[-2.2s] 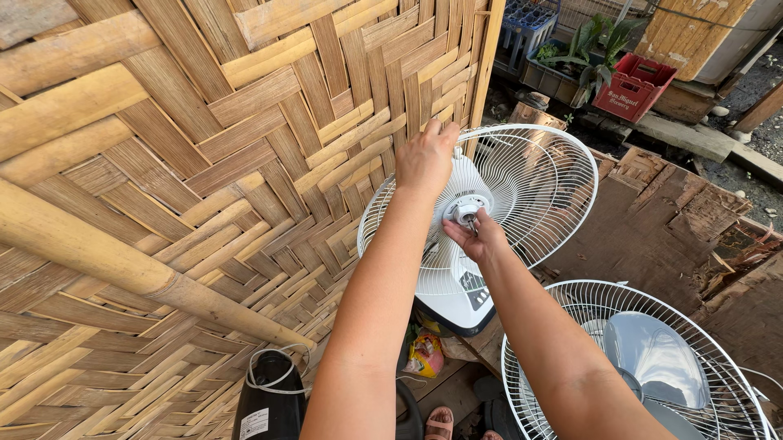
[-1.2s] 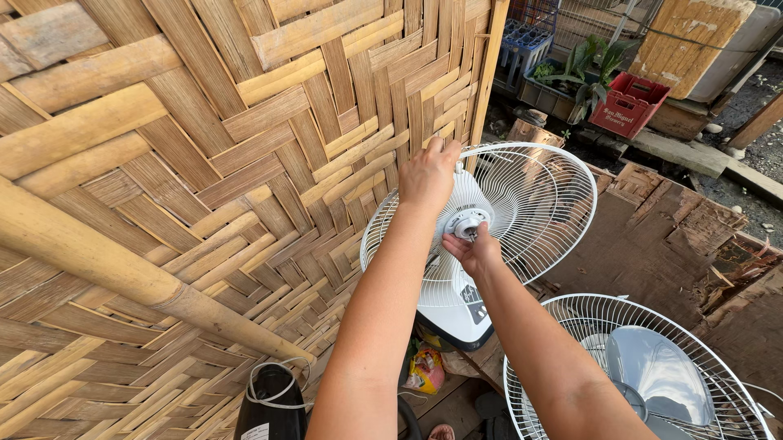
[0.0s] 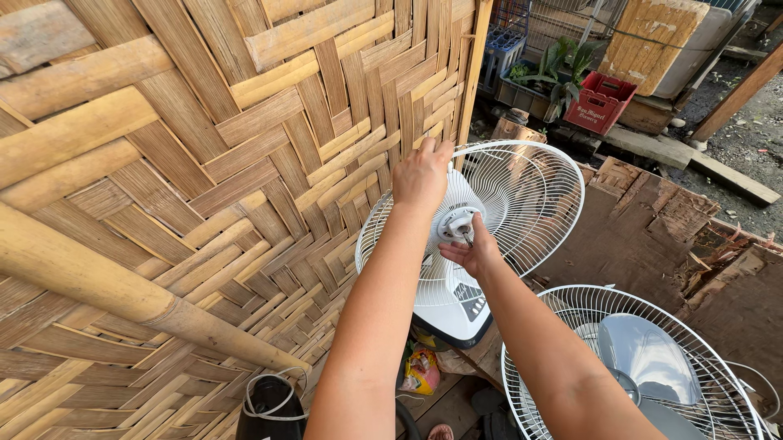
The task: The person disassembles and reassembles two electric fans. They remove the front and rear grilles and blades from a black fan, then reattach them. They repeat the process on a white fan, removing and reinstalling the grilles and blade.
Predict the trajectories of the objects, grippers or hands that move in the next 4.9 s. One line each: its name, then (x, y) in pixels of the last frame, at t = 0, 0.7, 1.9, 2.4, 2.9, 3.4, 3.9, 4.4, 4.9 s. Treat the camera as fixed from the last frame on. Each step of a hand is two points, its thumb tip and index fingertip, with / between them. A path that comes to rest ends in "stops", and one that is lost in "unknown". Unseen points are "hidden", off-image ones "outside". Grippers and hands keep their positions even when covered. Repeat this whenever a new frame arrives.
white wire rear fan grille: (471, 222) (472, 225) (473, 226) (473, 227) (475, 226) (485, 259) (588, 340) (638, 371) (626, 340)
white plastic grille lock nut: (460, 225) (462, 229) (466, 230) (464, 231) (486, 239) (501, 265) (613, 337) (696, 401) (686, 377)
left hand: (440, 161)/(444, 152) (440, 165)/(446, 152) (437, 165)/(444, 154) (434, 166)/(441, 155) (437, 163)/(442, 156) (429, 173)/(442, 165) (495, 243)/(487, 243) (516, 317)/(519, 318) (509, 327)/(509, 327)
right hand: (476, 217)/(467, 229) (483, 219)/(469, 238) (451, 225)/(472, 222) (450, 236)/(471, 221) (469, 236)/(485, 230) (494, 255)/(495, 245) (580, 317)/(592, 310) (645, 393)/(671, 381) (646, 389)/(655, 361)

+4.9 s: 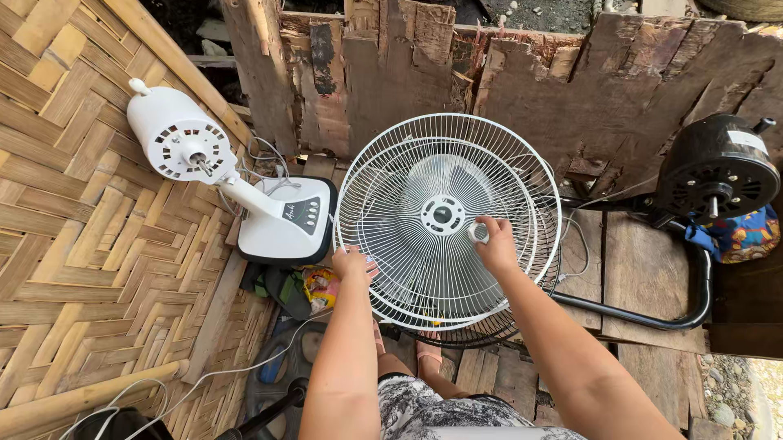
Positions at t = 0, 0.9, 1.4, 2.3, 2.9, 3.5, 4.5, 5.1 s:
white wire rear fan grille: (445, 215) (425, 228) (397, 233) stops
white plastic grille lock nut: (478, 231) (468, 238) (438, 264) stops
black fan's white power cord: (165, 401) (165, 401) (165, 401) (165, 401) (165, 401) (107, 377) (169, 319) (1, 350)
left hand: (355, 247)/(358, 247) (339, 251)/(317, 241) (317, 294)/(311, 273) (231, 388)/(225, 367) outside outside (66, 437)/(33, 423) outside
right hand: (479, 247)/(478, 221) (463, 245)/(480, 218) (390, 266)/(410, 238) (217, 357)/(222, 328) outside/(104, 430) (112, 389)/(110, 379) (188, 283)/(182, 276) (71, 299)/(61, 293)

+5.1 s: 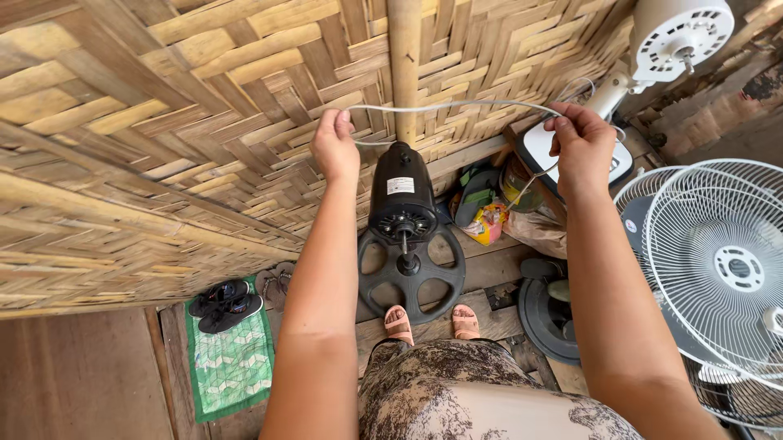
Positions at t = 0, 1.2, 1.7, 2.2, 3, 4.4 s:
black fan's white power cord: (455, 104) (426, 49) (485, 79) (465, 84) (452, 168) (426, 86)
left hand: (343, 113)/(342, 118) (337, 90)/(339, 88) (406, 81)/(410, 62) (459, 132)/(460, 134) (453, 168)/(456, 168) (452, 107)/(445, 111)
right hand: (557, 116)/(551, 105) (519, 55)/(517, 59) (551, 108)/(550, 114) (516, 125)/(518, 130) (518, 204)/(514, 201) (453, 111)/(458, 111)

